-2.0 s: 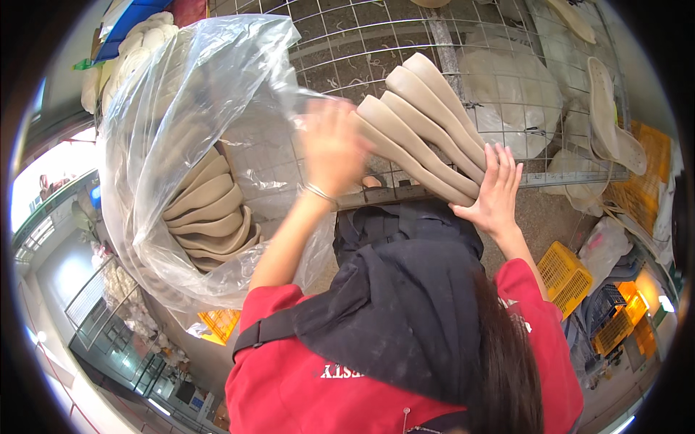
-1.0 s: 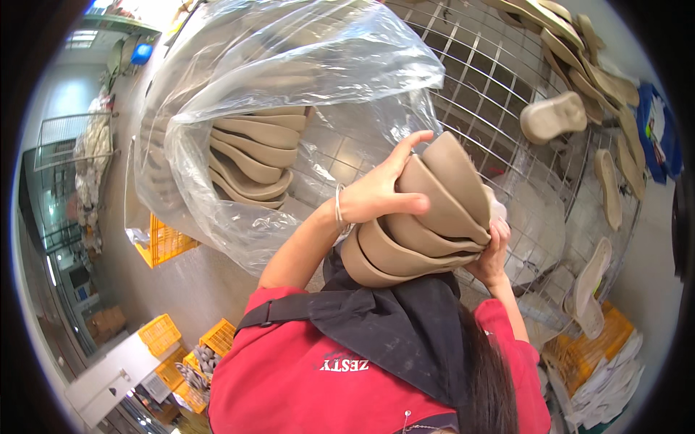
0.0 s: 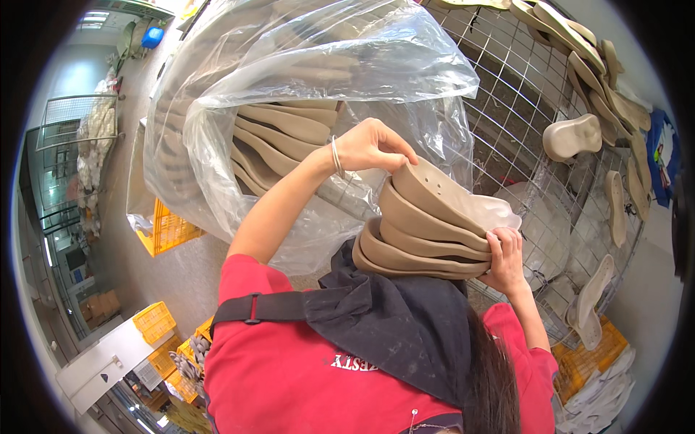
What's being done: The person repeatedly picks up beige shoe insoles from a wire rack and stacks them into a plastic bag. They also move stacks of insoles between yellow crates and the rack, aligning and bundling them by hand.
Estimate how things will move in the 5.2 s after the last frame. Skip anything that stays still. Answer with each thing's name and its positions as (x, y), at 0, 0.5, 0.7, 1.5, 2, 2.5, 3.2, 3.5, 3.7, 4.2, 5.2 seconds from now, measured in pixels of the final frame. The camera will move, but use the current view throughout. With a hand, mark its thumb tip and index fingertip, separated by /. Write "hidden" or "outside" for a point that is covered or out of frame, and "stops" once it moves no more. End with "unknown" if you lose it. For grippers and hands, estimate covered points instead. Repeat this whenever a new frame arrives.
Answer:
stack of beige insoles: (432, 225) (432, 225) (422, 211) (215, 106) (294, 100) hidden hidden hidden hidden hidden hidden
clear plastic bag of insoles: (295, 125) (295, 125) (293, 119) (226, 70) (304, 89) (380, 65) stops
stack of beige insoles: hidden hidden hidden hidden hidden hidden hidden hidden hidden (580, 149) (571, 163)
beige insole: (572, 137) (572, 137) (572, 137) (572, 137) (572, 137) (561, 136) (589, 204) stops
beige insole: hidden hidden hidden hidden hidden (591, 80) (588, 80) (579, 106) (536, 131) (571, 190) (571, 190)
beige insole: hidden hidden hidden hidden hidden (626, 109) (612, 103) (612, 146) (612, 195) (602, 175) (602, 175)
beige insole: hidden hidden hidden hidden hidden hidden hidden (555, 77) (576, 108) (527, 60) (504, 74)
left hand: (406, 167)/(412, 165) (397, 159)/(409, 155) (306, 103)/(309, 79) (282, 26)/outside (236, 54)/(238, 40) (514, 112)/(507, 107) (568, 58)/(541, 46) (537, 102)/(533, 81) (508, 154)/(493, 130) (535, 135)/(540, 157) (578, 153)/(561, 154)
right hand: (476, 262)/(486, 232) (476, 264)/(486, 232) (475, 270)/(486, 214) (242, 72)/(246, 50) (262, 113)/(258, 106) (552, 154)/(568, 154) (617, 121)/(611, 129) (618, 162)/(615, 158) (619, 193)/(624, 201) (614, 161)/(620, 141) (630, 142)/(639, 136)

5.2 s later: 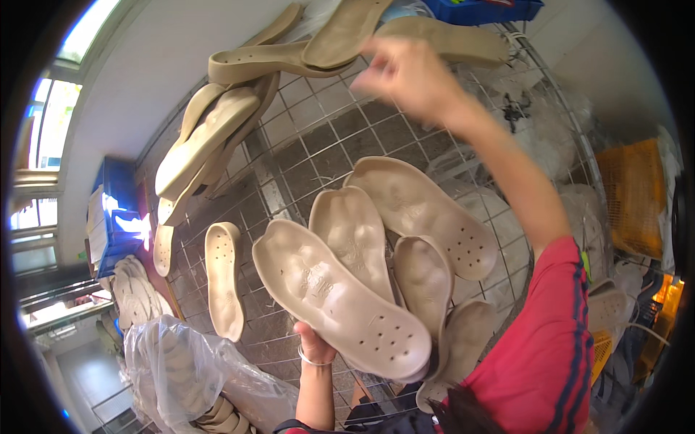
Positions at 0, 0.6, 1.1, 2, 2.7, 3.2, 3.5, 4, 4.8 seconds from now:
stack of beige insoles: (337, 302) (233, 276) (298, 314) (292, 363) (288, 385) (291, 392) (292, 380) stops
beige insole: (206, 139) (206, 139) (206, 139) (194, 153) (212, 343) stops
left hand: (306, 322)/(334, 283) (230, 250)/(239, 230) (309, 346)/(282, 332) (271, 364)/(276, 345) (296, 410)/(267, 389) (309, 421)/(282, 394) (303, 398)/(284, 386) (301, 392)/(281, 387) (320, 400)/(274, 389)
right hand: (376, 94)/(374, 55) (192, 175)/(233, 169) (329, 77)/(329, 69) (234, 129)/(222, 123) (324, 386)/(330, 374) (332, 400)/(321, 384) (302, 375)/(328, 372) (293, 376)/(324, 368) (298, 387)/(318, 369)

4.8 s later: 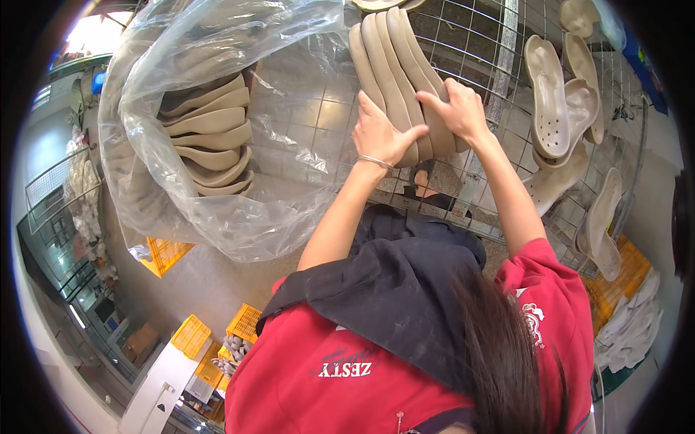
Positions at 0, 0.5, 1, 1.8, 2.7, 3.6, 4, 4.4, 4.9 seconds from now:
clear plastic bag of insoles: (220, 122) (220, 122) (220, 122) (220, 122) (147, 119) (221, 86) (201, 96) stops
stack of beige insoles: (404, 87) (404, 89) (409, 90) (487, 72) (222, 34) (212, 52) stops
stack of beige insoles: hidden hidden hidden hidden hidden hidden outside (429, 62) (392, 65)
left hand: (424, 130)/(361, 92) (404, 94)/(349, 87) (402, 139)/(375, 102) (463, 116)/(455, 63) (89, 38)/(93, 37) (96, 83)/(89, 83) outside (405, 69)/(399, 38) (363, 51)/(392, 55)
right hand: (418, 96)/(445, 98) (414, 68)/(439, 90) (369, 91)/(403, 29) (524, 71)/(488, 43) (152, 31)/outside outside outside outside (492, 74)/(508, 44)

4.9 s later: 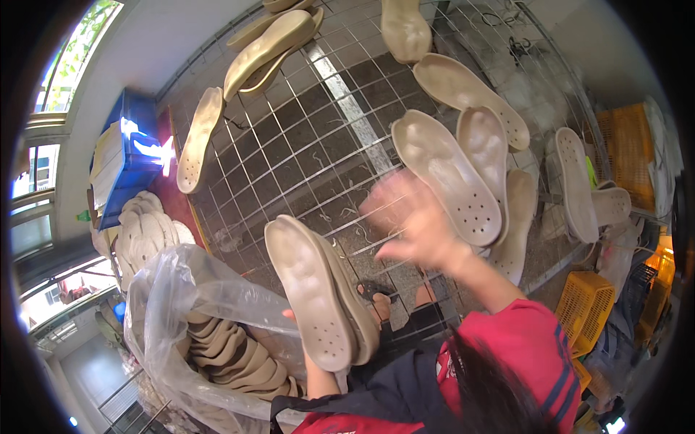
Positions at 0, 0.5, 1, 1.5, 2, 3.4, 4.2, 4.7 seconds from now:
stack of beige insoles: (320, 291) (356, 291) (376, 267) (371, 295) (373, 310) (367, 302) (374, 309) (367, 302)
beige insole: (485, 152) (476, 171) (399, 180) (438, 172) stops
left hand: (294, 304)/(314, 278) (340, 313)/(337, 292) (385, 265)/(319, 270) (372, 312)/(351, 307) (398, 337)/(378, 330) (357, 281)/(337, 260) (375, 283)/(361, 255) (439, 362)/(451, 356)
right hand: (386, 238)/(373, 205) (482, 189)/(500, 163) (494, 241)/(530, 214) (411, 304)/(405, 284) (412, 295)/(401, 294) (416, 330)/(426, 296) (413, 339)/(443, 297) (419, 333)/(429, 295)

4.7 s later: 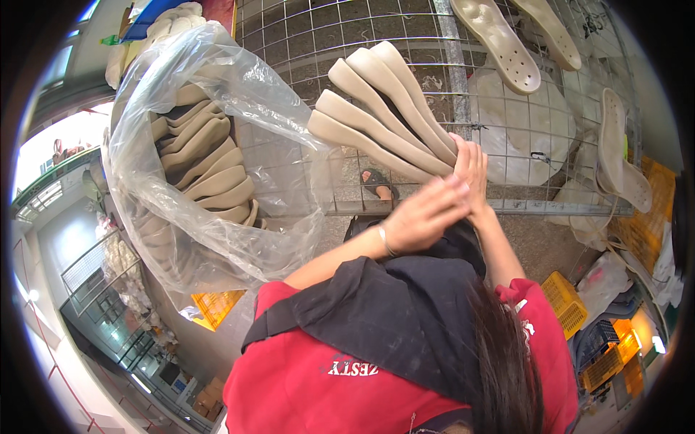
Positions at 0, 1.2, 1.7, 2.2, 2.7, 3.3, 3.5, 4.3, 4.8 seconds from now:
stack of beige insoles: (386, 114) (515, 366) (525, 384) (485, 416) (470, 429) (477, 431) (481, 427) (494, 416) (513, 409)
left hand: (445, 217)/(466, 207) (542, 350)/(529, 356) (547, 369)/(533, 374) (498, 413)/(487, 413) (474, 428)/(464, 428) (490, 425)/(483, 427) (490, 420)/(485, 421) (495, 410)/(494, 408) unknown
right hand: (427, 183)/(458, 128) (497, 380)/(506, 375) (513, 396)/(505, 400) (481, 425)/(472, 421) outside/(463, 431) outside/(476, 433) outside/(481, 430) (493, 424)/(498, 419) (519, 410)/(519, 405)

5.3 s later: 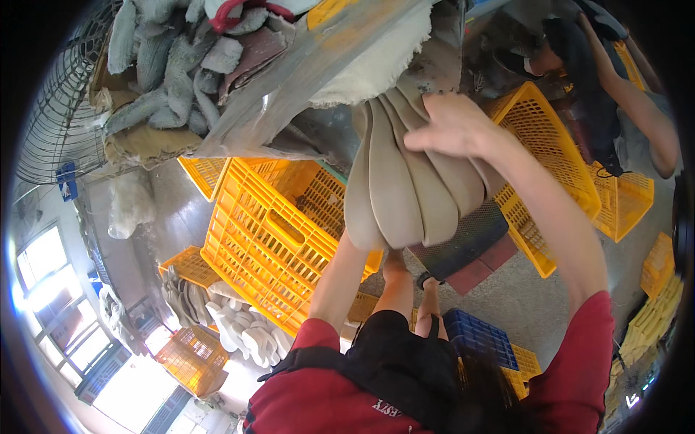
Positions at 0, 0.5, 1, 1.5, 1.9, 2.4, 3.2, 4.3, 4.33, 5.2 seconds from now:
stack of beige insoles: (410, 174) (394, 162) (399, 171) (406, 197) (404, 192) (411, 194) (419, 185) (401, 160) (403, 164) (424, 264)
right hand: (412, 141)/(432, 119) (387, 128)/(406, 113) (393, 152)/(411, 128) (402, 177)/(418, 150) (413, 176)/(429, 146) (444, 209)/(465, 160) (452, 190)/(479, 146) (373, 136)/(416, 108) (380, 147)/(422, 111) (418, 304)/(511, 245)

